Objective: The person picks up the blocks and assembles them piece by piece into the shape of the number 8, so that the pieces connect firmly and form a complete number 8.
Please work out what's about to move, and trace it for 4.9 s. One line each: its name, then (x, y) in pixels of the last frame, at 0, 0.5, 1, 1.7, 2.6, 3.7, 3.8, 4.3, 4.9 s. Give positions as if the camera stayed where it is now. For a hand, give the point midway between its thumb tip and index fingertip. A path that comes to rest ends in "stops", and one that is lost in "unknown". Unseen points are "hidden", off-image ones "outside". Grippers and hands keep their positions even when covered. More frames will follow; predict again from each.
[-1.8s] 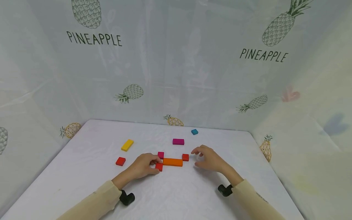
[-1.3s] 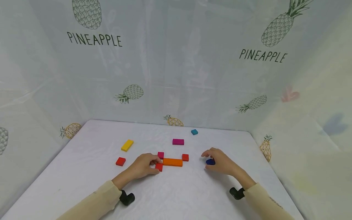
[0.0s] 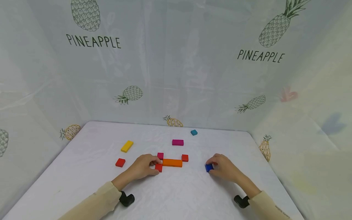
dark blue square block: (210, 167) (201, 170) (190, 171) (186, 170) stops
right hand: (209, 171) (200, 173) (189, 174) (185, 174) stops

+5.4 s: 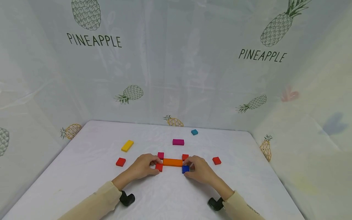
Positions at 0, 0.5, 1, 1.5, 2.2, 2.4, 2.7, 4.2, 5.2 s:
red square block: (217, 161) (217, 161) (217, 161) (217, 161) (216, 161) (216, 162) (214, 162) (198, 174) (188, 179)
right hand: (184, 173) (195, 168) (211, 162) (216, 163) (218, 164) (218, 165) (217, 165) (199, 179) (188, 183)

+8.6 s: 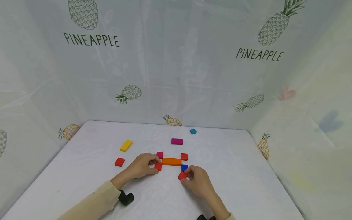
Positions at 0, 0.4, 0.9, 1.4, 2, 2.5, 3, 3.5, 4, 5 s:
left hand: (159, 170) (160, 170) (160, 170) (158, 170) (146, 168) (140, 172) (138, 175) (135, 178) (134, 178) (137, 179)

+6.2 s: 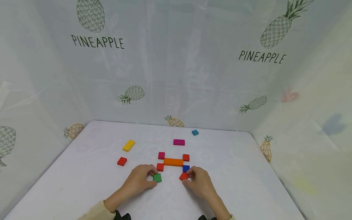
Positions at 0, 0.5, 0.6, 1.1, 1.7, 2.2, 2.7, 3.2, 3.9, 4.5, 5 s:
right hand: (185, 181) (185, 181) (185, 181) (185, 181) (185, 181) (185, 181) (185, 181) (185, 181) (185, 181) (185, 181) (188, 174)

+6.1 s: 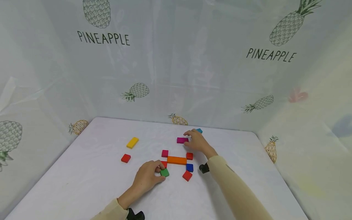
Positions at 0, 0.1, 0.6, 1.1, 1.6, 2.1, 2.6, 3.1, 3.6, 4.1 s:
magenta rectangular block: (183, 141) (183, 141) (183, 140) (183, 141) (182, 144) (181, 151) (179, 163) (178, 172) (175, 176) (175, 179)
right hand: (184, 141) (184, 141) (183, 142) (182, 142) (182, 146) (181, 153) (179, 166) (178, 176) (175, 180) (175, 183)

